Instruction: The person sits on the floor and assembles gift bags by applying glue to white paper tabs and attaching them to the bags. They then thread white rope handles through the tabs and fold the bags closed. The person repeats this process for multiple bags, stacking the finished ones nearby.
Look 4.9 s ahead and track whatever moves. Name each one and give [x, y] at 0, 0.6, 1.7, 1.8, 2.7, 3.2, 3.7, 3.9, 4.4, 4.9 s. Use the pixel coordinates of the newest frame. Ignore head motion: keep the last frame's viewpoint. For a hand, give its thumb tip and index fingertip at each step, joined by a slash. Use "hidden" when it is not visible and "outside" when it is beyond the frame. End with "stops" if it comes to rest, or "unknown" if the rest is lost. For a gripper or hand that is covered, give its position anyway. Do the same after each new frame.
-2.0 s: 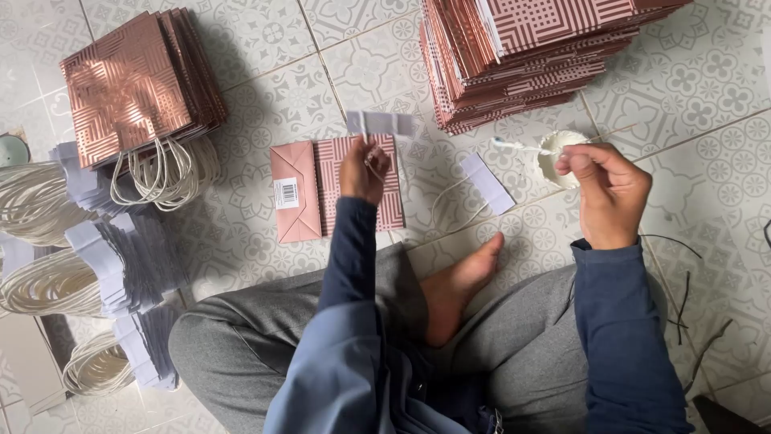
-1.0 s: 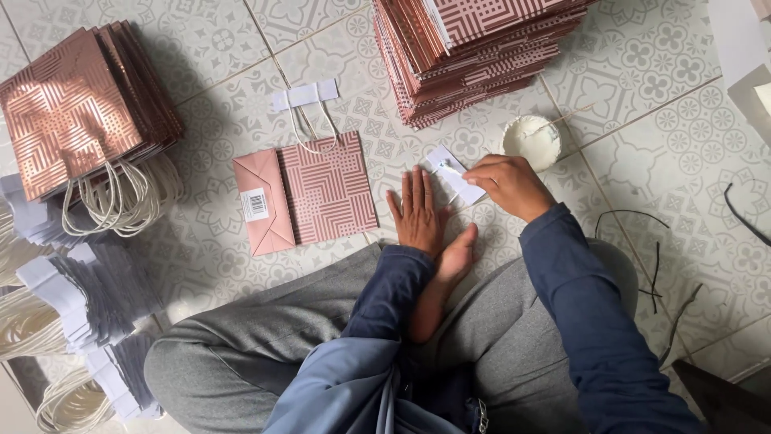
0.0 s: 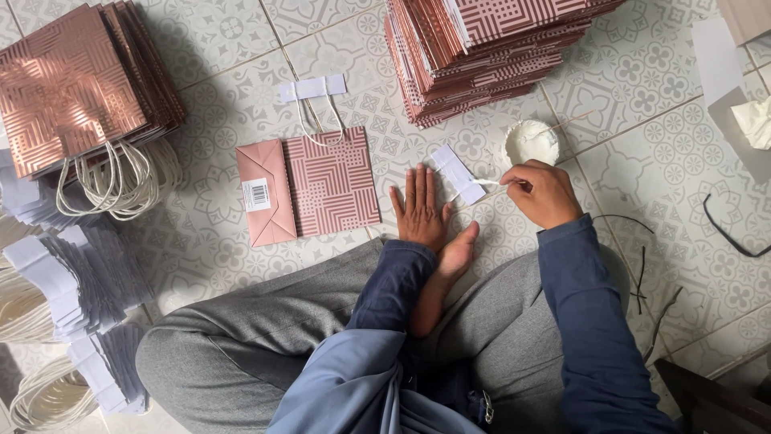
white rope handle with paper tab: [446, 182] [448, 182] [448, 183] [448, 184] [450, 185] [454, 184] [428, 181] [423, 158] [424, 165] [391, 176]
small white glue brush: [494, 183] [475, 176] [487, 186] [497, 194] [551, 152] stops
left hand: [452, 204]/[430, 170] [453, 203]/[430, 169] [452, 203]/[430, 170] [452, 204]/[430, 170] [453, 208]/[430, 173] [459, 206]/[430, 173] [441, 213]/[411, 168] [390, 196]/[342, 166] [373, 194]/[347, 159] [355, 192]/[355, 189]
right hand: [512, 185]/[504, 181] [504, 181]/[489, 180] [514, 188]/[501, 189] [523, 194]/[510, 195] [567, 165]/[562, 163] [574, 154]/[564, 153] [426, 189]/[428, 173] [417, 168]/[423, 162] [425, 164]/[424, 150] [406, 159]/[402, 156]

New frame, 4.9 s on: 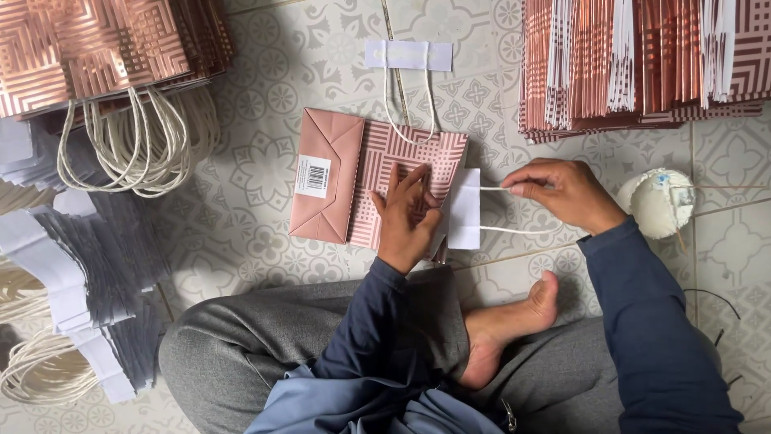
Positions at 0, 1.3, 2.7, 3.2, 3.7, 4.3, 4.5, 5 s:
rose-gold patterned gift bag: [377, 181] [379, 183] [381, 181] [381, 180] [366, 212] [371, 209] [366, 194] [363, 183]
white rope handle with paper tab: [410, 83] [410, 83] [410, 83] [410, 83] [410, 83] [410, 83] [405, 84] [536, 110]
white rope handle with paper tab: [488, 210] [481, 206] [487, 206] [488, 207] [474, 248] [488, 250] [484, 243] [473, 222]
left hand: [434, 214]/[435, 212] [444, 214]/[444, 214] [457, 218]/[467, 171] [474, 211]/[466, 170] [442, 238]/[428, 203] [382, 291]/[359, 265] [429, 268]/[422, 247] [425, 237]/[434, 226]
right hand: [510, 190]/[504, 183] [494, 181]/[478, 184] [496, 179]/[478, 181] [468, 151]/[465, 117] [436, 184]/[431, 171] [398, 265]/[408, 253] [378, 141]/[390, 122] [580, 162]/[592, 155]

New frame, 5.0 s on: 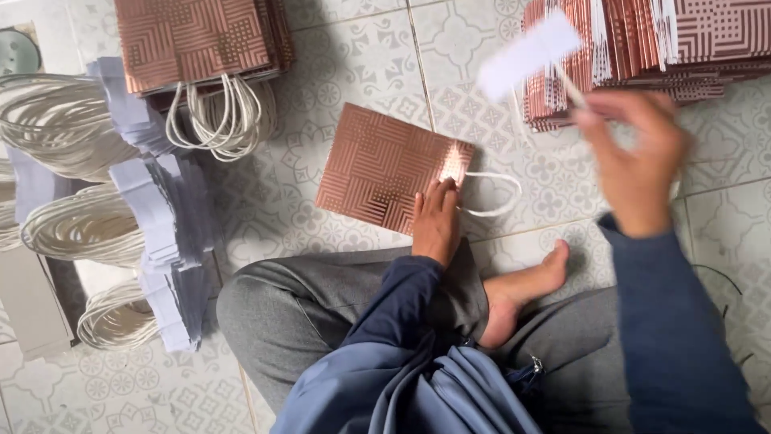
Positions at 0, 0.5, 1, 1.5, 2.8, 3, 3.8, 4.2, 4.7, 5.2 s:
rose-gold patterned gift bag: [394, 170] [404, 167] [410, 163] [408, 162] [408, 163] [406, 163] [416, 169] stops
white rope handle with paper tab: [542, 82] [497, 216] [481, 190] [478, 196] [481, 198] stops
white rope handle with paper tab: [492, 194] [453, 163] [459, 167] [465, 171] [472, 179] [476, 183] [496, 191] [496, 191] [480, 187] [474, 184]
left hand: [450, 209]/[458, 200] [442, 195]/[439, 177] [445, 192]/[448, 165] [447, 195]/[453, 166] [452, 197]/[456, 167] [452, 198]/[458, 169] [465, 182]/[469, 148] [477, 179]/[492, 163] [466, 172]/[487, 165] [462, 169]/[486, 161]
right hand: [578, 110]/[586, 102] [516, 196]/[511, 189] [509, 175]/[504, 168] [499, 180]/[493, 176] [497, 181]/[490, 179] [494, 181]/[491, 180] [501, 184]/[497, 180] stops

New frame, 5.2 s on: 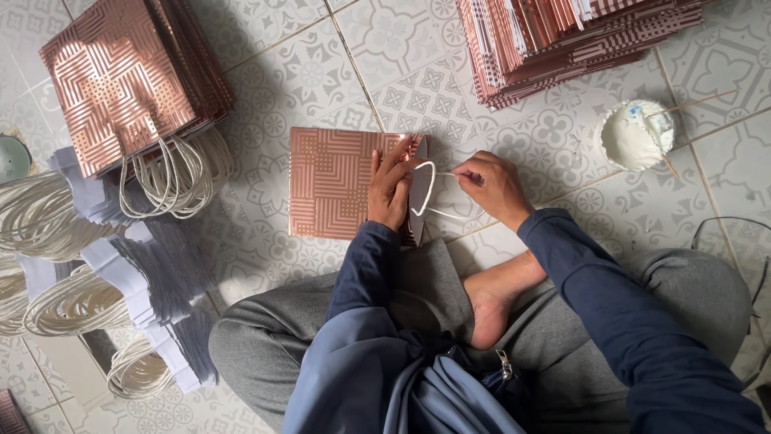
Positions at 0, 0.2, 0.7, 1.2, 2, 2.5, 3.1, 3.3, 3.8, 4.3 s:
white rope handle with paper tab: [445, 197] [446, 196] [450, 193] [453, 193] [453, 198] [453, 198] [453, 198] [453, 198] [437, 210] [445, 224]
white rope handle with paper tab: [423, 187] [424, 186] [458, 191] [458, 191] [458, 191] [458, 191] [458, 191] [458, 191] [440, 203] [449, 217]
left hand: [406, 175]/[429, 162] [406, 175]/[428, 162] [421, 180]/[431, 150] [432, 183]/[429, 149] [433, 183]/[430, 149] [434, 184]/[427, 148] [416, 175]/[413, 143] [414, 170]/[412, 134] [340, 248]/[316, 238] [342, 253]/[342, 238]
right hand: [460, 177]/[455, 171] [460, 178]/[455, 172] [459, 176]/[455, 169] [459, 177]/[454, 164] [468, 228]/[459, 219] [384, 183]/[371, 150] [388, 192]/[368, 162] [391, 198]/[373, 167] [404, 107]/[395, 92] [411, 141]/[404, 134]

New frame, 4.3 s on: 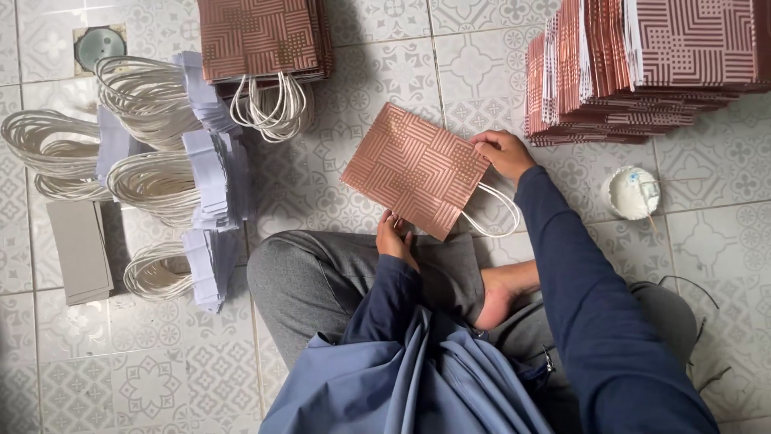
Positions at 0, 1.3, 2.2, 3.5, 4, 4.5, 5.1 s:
rose-gold patterned gift bag: [416, 170] [261, 16] [260, 26] stops
white rope handle with paper tab: [493, 209] [269, 102] [270, 110] stops
left hand: [391, 218]/[388, 210] [203, 35]/[185, 12] [229, 89]/[231, 70] [228, 89]/[223, 59] [225, 92]/[218, 55] [237, 78]/[238, 67] [477, 235]/[485, 234]
right hand: [472, 147]/[466, 141] [318, 43]/[323, 30] [266, 81]/[215, 41] [263, 76]/[210, 40] [277, 50]/outside [419, 125]/[418, 137] [484, 253]/[484, 250]

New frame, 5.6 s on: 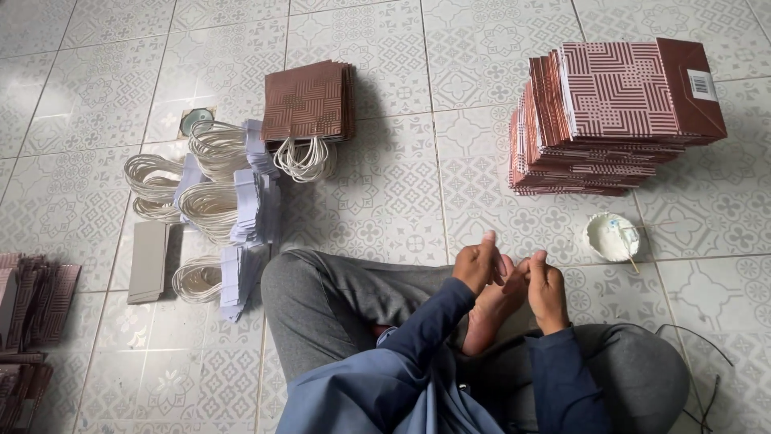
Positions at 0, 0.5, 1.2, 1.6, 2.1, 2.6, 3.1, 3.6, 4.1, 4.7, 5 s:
rose-gold patterned gift bag: [642, 90] [642, 90] [642, 90] [642, 90] [644, 92] [648, 71] [529, 75] [402, 207] [404, 219] [380, 212] [380, 212]
left hand: [493, 234]/[508, 270] [501, 232]/[518, 250] [476, 237]/[482, 253] [498, 213]/[500, 199] [582, 139]/[586, 116] [569, 142]/[576, 127] [471, 115]/[447, 77] [387, 238]/[365, 228] [425, 258]/[414, 236] [240, 259]/[242, 254] [206, 290]/[190, 282]
right hand: [536, 249]/[509, 274] [522, 247]/[521, 247] [491, 257]/[496, 255] [587, 230]/[544, 248] [717, 128]/[732, 136] [727, 93]/[758, 67] [648, 41]/[653, 15] [402, 167]/[410, 138] [454, 217]/[464, 198] [315, 229]/[307, 220] [254, 283]/[268, 260]

